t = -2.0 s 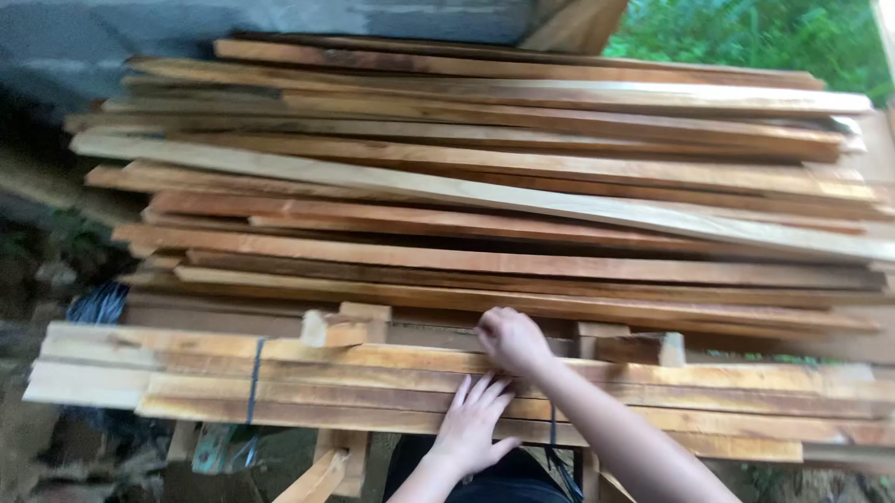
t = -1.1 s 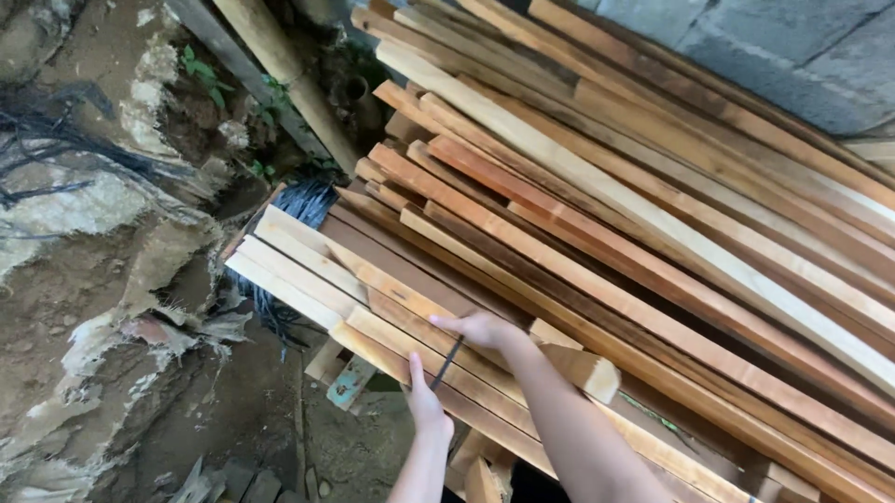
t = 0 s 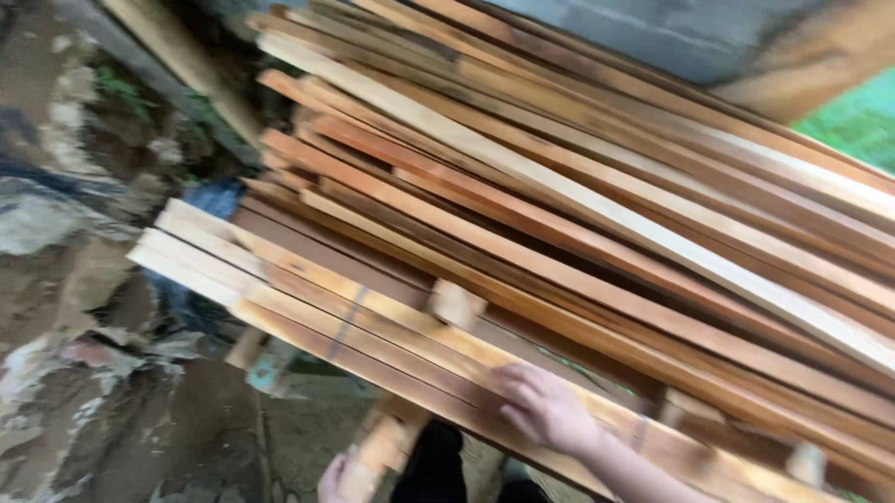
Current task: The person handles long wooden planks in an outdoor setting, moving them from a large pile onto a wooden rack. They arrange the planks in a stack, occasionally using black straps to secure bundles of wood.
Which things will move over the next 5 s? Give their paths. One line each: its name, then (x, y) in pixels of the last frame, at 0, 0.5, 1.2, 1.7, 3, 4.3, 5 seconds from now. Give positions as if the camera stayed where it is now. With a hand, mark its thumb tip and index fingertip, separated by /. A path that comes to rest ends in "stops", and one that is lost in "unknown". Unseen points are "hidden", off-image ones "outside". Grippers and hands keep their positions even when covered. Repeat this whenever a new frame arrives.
bundle of wooden planks tied with two black straps: (496, 394) (525, 422) (523, 413) (530, 419) (505, 452) (499, 436) (557, 498)
left hand: (363, 446)/(371, 457) outside/(615, 434) (586, 484)/(612, 460) outside/(593, 481) (470, 423)/(484, 425) (524, 410)/(503, 407) outside/(573, 446)
right hand: (503, 414)/(499, 386) (607, 417)/(614, 417) (582, 402)/(580, 396) (561, 407)/(564, 387) outside/(578, 467) (630, 498)/(574, 465) outside/(688, 497)

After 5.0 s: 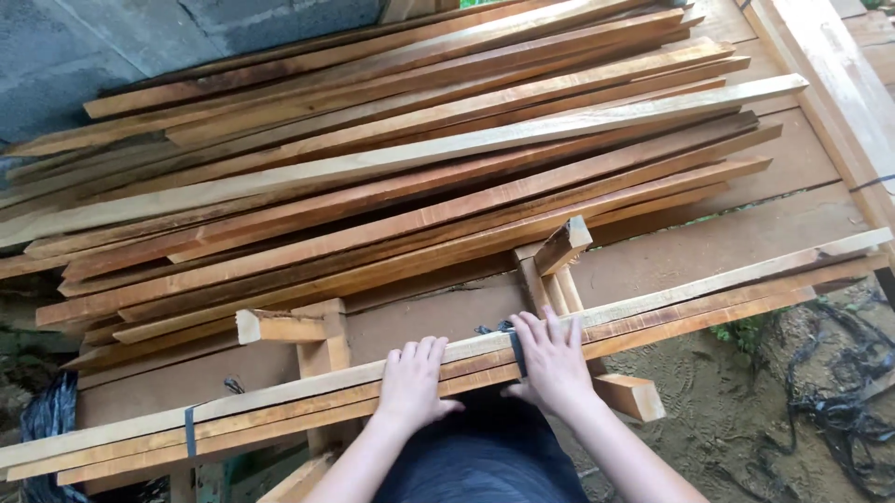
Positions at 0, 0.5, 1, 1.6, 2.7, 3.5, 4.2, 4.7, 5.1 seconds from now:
bundle of wooden planks tied with two black straps: (392, 387) (400, 389) (375, 392) (385, 383) (314, 407) (297, 410) (396, 386) (383, 389) (383, 395)
left hand: (458, 409)/(443, 342) (443, 402)/(439, 351) (321, 421)/(301, 368) (288, 428)/(261, 384) (156, 432)/(183, 426) (158, 436)/(175, 454) (408, 382)/(429, 390) (392, 389)/(415, 385) (405, 382)/(416, 381)
right hand: (506, 389)/(517, 312) (511, 388)/(504, 337) (359, 432)/(353, 362) (322, 428)/(331, 376) (159, 422)/(203, 401) (173, 423)/(202, 378) (441, 337)/(476, 345) (422, 355)/(459, 344) (417, 350)/(440, 374)

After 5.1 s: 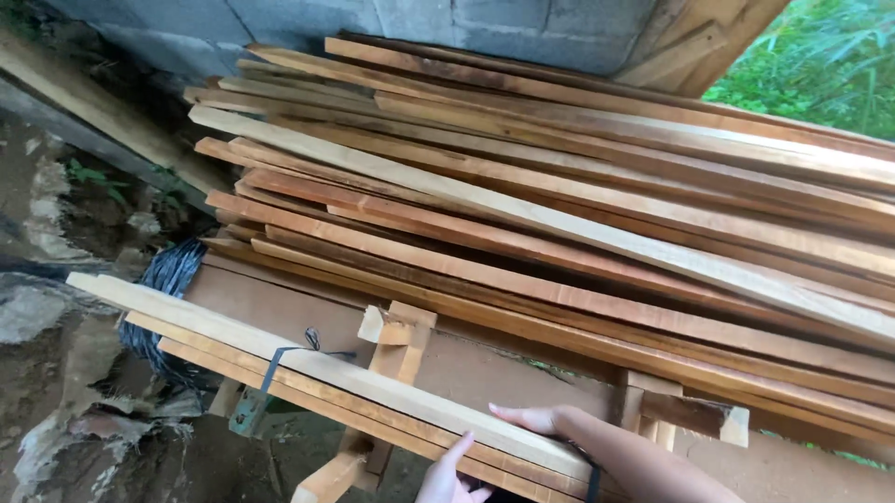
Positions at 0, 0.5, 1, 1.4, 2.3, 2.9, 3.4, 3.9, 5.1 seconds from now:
bundle of wooden planks tied with two black straps: (436, 426) (447, 439) (445, 449) (467, 470) (479, 457) (483, 450) (474, 469) (472, 471) (385, 428)
left hand: (467, 433)/(471, 431) (428, 431)/(435, 442) (410, 440)/(436, 433) (451, 466)/(453, 484) (588, 450)/(549, 433) (576, 457)/(558, 416) outside/(546, 436) (455, 466)/(459, 497) (267, 402)/(296, 388)
right hand: (491, 407)/(493, 435) (491, 414)/(518, 427) (477, 438)/(518, 426) (510, 430)/(528, 419) (629, 490)/(593, 463) outside/(607, 492) outside/(599, 490) (517, 435)/(543, 417) (296, 374)/(344, 372)

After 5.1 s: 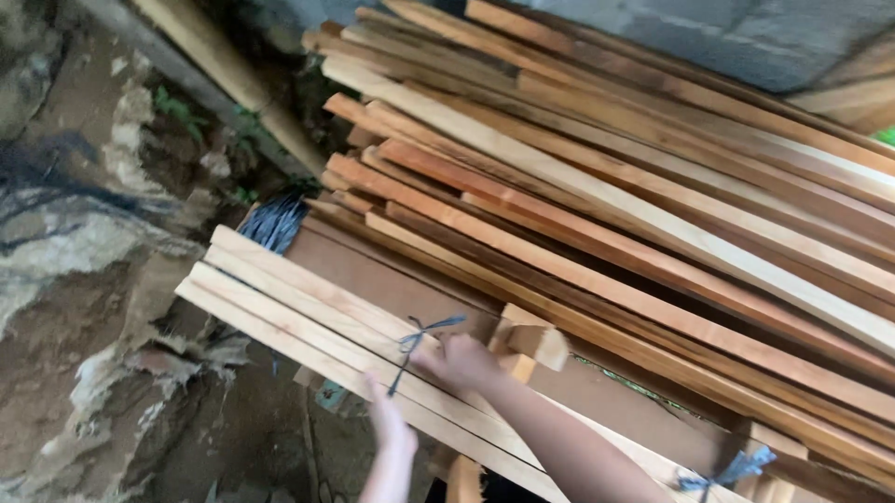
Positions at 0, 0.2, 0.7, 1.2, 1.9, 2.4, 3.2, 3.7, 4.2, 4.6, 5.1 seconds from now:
bundle of wooden planks tied with two black straps: (524, 440) (500, 420) (494, 414) (533, 443) (545, 456) (534, 441) outside outside outside outside outside
left hand: (365, 376)/(383, 364) (372, 371)/(378, 370) (374, 366)/(379, 368) (384, 462)/(393, 473) (504, 458)/(498, 443) (491, 452)/(486, 438) outside/(524, 493) unknown
right hand: (408, 357)/(443, 360) (403, 342)/(415, 342) (398, 338)/(433, 338) (623, 457)/(621, 425) (689, 496)/(718, 442) outside/(653, 468) outside/(771, 500) outside outside outside outside

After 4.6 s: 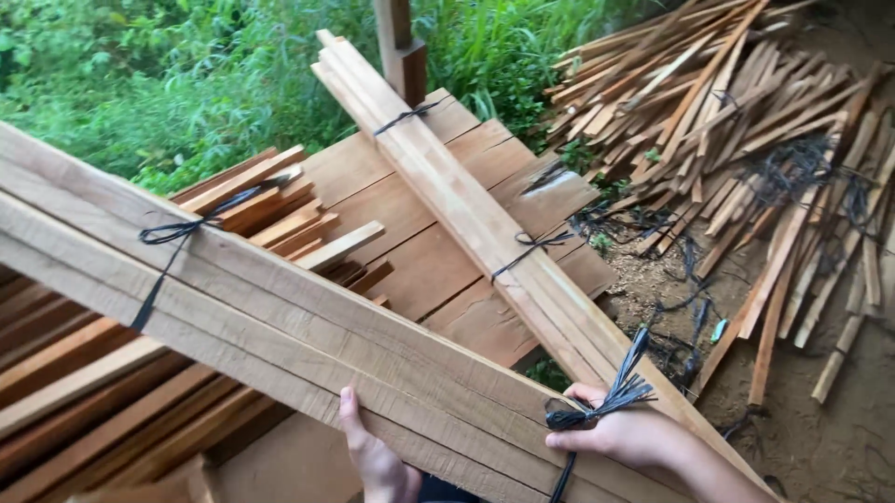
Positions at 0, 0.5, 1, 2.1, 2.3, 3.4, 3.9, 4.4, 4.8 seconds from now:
bundle of wooden planks tied with two black straps: (375, 366) (430, 201) (426, 183) (426, 182) (426, 165) (459, 174) (464, 176) (465, 185) (479, 195)
left hand: (340, 397)/(366, 371) (392, 222)/(406, 230) (393, 194)/(410, 212) (415, 235)/(410, 242) (428, 296)/(426, 298) (528, 352)/(523, 348) (532, 352)/(523, 348) (536, 366)/(532, 360) (546, 382)/(540, 375)
right hand: (551, 445)/(558, 423) (525, 284)/(533, 284) (496, 249)/(506, 263) (506, 251)/(511, 260) (534, 281)/(541, 280) (598, 370)/(606, 359) (604, 360)/(605, 356) (613, 370)/(612, 364) (626, 389)/(623, 385)

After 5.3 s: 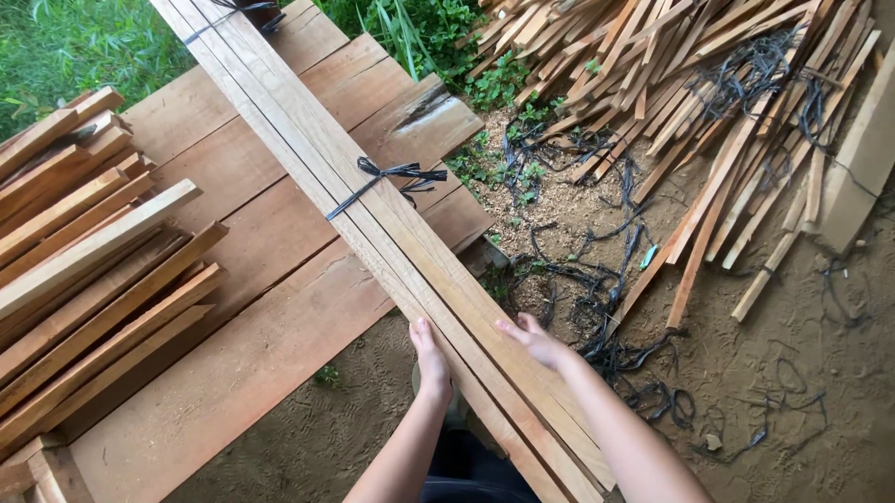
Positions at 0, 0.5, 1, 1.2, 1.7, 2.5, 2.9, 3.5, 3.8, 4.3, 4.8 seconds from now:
bundle of wooden planks tied with two black straps: (301, 123) (289, 137) (289, 137) (288, 145) (303, 138) (315, 152) (309, 140) (307, 150) (302, 145) (293, 147) (298, 140)
left hand: (420, 323)/(419, 316) (384, 321)/(403, 315) (274, 209)/(285, 212) (286, 185)/(301, 186) (295, 175)/(308, 173) (308, 180)/(307, 184) (373, 231)/(348, 201) (416, 324)/(408, 324) (408, 324)/(414, 331) (406, 325)/(436, 328) (409, 322)/(435, 329)
right hand: (499, 321)/(519, 313) (503, 312)/(514, 297) (352, 193)/(378, 164) (330, 171)/(351, 166) (347, 167)/(362, 157) (343, 164)/(360, 159) (377, 227)/(396, 183) (456, 314)/(469, 315) (474, 305)/(470, 317) (473, 300)/(458, 321) (477, 298)/(465, 318)

